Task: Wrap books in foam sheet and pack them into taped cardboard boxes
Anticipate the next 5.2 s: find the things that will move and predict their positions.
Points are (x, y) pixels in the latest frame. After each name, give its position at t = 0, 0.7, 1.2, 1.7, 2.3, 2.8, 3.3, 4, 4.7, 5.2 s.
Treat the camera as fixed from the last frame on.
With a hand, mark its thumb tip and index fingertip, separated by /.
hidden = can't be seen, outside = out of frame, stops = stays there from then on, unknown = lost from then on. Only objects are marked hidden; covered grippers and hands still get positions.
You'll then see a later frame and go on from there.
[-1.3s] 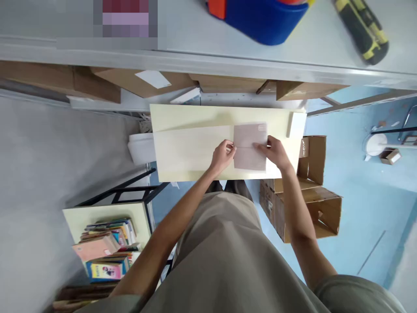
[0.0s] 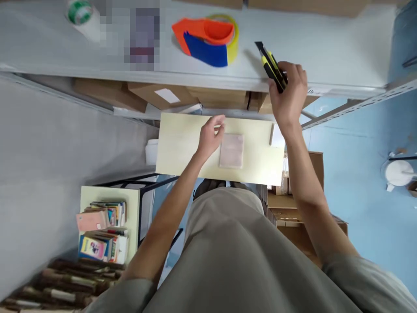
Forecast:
yellow and black utility knife: (273, 68) (234, 150) (221, 142) (220, 143) (219, 151) (219, 161) (218, 171) (282, 79) (270, 52) (278, 59)
left hand: (221, 126)/(224, 119) (219, 161)/(220, 150) (213, 149)/(219, 140) (214, 149)/(220, 141) (217, 148)/(221, 142) (217, 149)/(221, 140) (215, 149)/(219, 141) (245, 121)/(257, 104) (226, 152)/(226, 145) (229, 157)/(225, 153)
right hand: (274, 84)/(273, 70) (232, 156)/(235, 149) (221, 150)/(223, 140) (220, 150)/(221, 140) (219, 157)/(219, 147) (221, 168)/(220, 159) (221, 177)/(218, 172) (277, 97)/(285, 69) (268, 66)/(260, 67) (242, 153)/(243, 151)

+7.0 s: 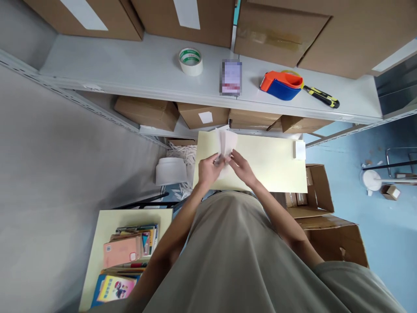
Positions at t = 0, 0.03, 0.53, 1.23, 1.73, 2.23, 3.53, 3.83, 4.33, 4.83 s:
book wrapped in white foam sheet: (226, 144) (227, 146) (235, 153) (227, 150) (216, 156) (211, 151) stops
left hand: (225, 159)/(224, 160) (226, 161)/(226, 159) (229, 155)/(221, 146) (228, 152)/(221, 151) (217, 156)/(211, 155) (210, 156)/(206, 151) (185, 227)/(176, 220) (139, 308)/(134, 297) outside outside
right hand: (226, 158)/(226, 152) (225, 158)/(226, 154) (245, 148)/(239, 158) (251, 141)/(248, 140) (224, 154)/(228, 154) unknown

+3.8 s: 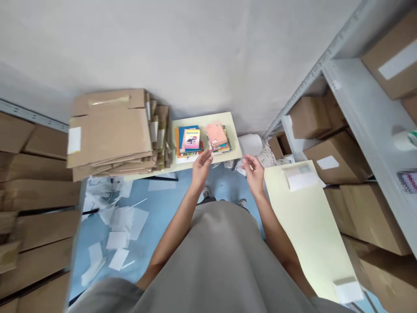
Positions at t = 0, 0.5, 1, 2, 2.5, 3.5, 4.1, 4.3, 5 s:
brown cardboard box with white labels: (109, 127) (109, 127) (102, 127) (239, 138) (305, 218) (324, 230) (333, 237) (335, 237) (348, 241)
left hand: (214, 156)/(210, 150) (127, 157)/(122, 158) (109, 146)/(111, 154) (185, 157)/(179, 158) (274, 178)/(276, 171) (317, 201)/(316, 198) (330, 217)/(323, 205) (328, 216)/(323, 200) (331, 224)/(333, 210)
right hand: (243, 160)/(243, 156) (147, 149)/(157, 149) (136, 148)/(146, 149) (279, 168)/(292, 161) (318, 261)/(320, 261) (350, 269)/(341, 260) (362, 270)/(351, 260) (366, 273)/(355, 262) (360, 282)/(356, 269)

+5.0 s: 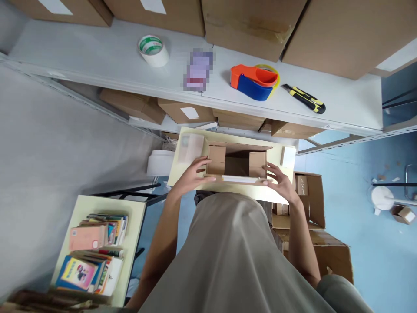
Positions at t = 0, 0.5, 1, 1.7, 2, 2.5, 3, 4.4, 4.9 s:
orange and blue tape dispenser: (255, 82) (255, 82) (255, 82) (255, 82) (255, 82) (255, 82) (255, 82) (223, 164) (230, 167)
left hand: (214, 178)/(211, 159) (214, 166)/(212, 161) (212, 161)/(211, 160) (211, 160)/(211, 158) (210, 160)/(210, 159) (209, 163)/(210, 160) (226, 115)/(231, 110) (199, 177)/(194, 159) (203, 184)/(203, 177)
right hand: (263, 182)/(262, 167) (262, 171)/(264, 162) (264, 166)/(264, 163) (264, 163)/(264, 163) (264, 164)/(264, 163) (263, 166)/(263, 162) (258, 112)/(261, 94) (221, 181)/(228, 165) (232, 183)/(230, 171)

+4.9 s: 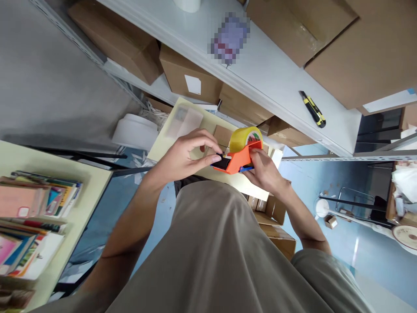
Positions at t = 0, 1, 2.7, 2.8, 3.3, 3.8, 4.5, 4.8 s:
orange and blue tape dispenser: (240, 152) (240, 142) (312, 171) (310, 173) (286, 173) (286, 176) (274, 175) (271, 174)
left hand: (225, 159)/(221, 153) (202, 134)/(201, 140) (212, 142)/(209, 142) (212, 142)/(209, 142) (211, 142)/(207, 140) (214, 140)/(207, 140) stops
right hand: (239, 169)/(239, 156) (239, 149)/(257, 153) (309, 176)/(314, 179) (307, 178)/(310, 182) (282, 178)/(286, 179) (285, 181)/(283, 181) (272, 181)/(274, 179) (269, 178)/(272, 179)

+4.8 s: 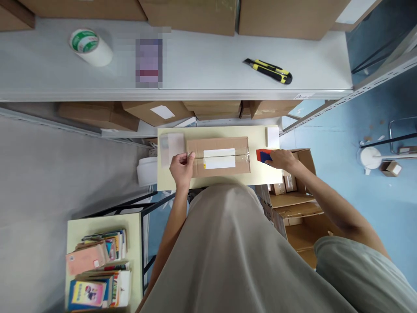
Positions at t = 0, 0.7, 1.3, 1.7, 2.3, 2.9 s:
orange and blue tape dispenser: (267, 156) (236, 87) (213, 64) stops
left hand: (192, 154)/(189, 156) (211, 116)/(212, 105) (200, 125)/(193, 111) (201, 159)/(195, 159) (186, 158)/(190, 157) (198, 179)/(201, 173)
right hand: (267, 161)/(271, 161) (232, 100)/(241, 96) (220, 84)/(228, 59) (235, 154)/(249, 146) (251, 153)/(246, 146) (245, 171)/(243, 171)

